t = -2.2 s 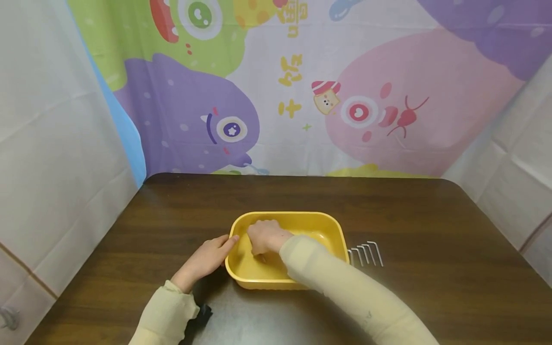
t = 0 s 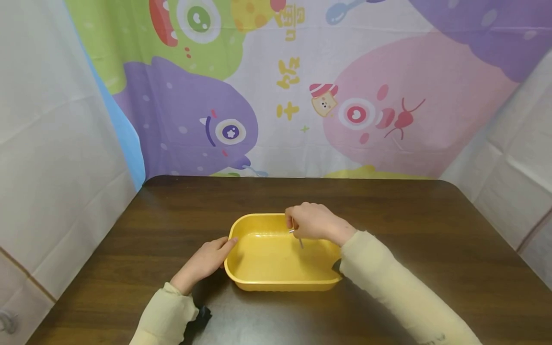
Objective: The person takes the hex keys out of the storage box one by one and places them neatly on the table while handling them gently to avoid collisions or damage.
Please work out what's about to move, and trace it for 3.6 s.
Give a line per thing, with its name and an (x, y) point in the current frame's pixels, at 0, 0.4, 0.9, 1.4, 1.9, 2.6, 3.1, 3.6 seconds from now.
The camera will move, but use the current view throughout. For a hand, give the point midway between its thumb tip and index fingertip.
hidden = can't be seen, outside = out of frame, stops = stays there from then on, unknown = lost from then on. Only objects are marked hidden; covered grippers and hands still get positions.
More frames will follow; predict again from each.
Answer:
small silver hex key: (298, 239) (307, 233) (322, 227) (340, 223) (364, 228) (385, 247) (387, 253) (387, 253)
right hand: (291, 227) (301, 222) (311, 215) (331, 210) (353, 215) (373, 233) (376, 241) (375, 243)

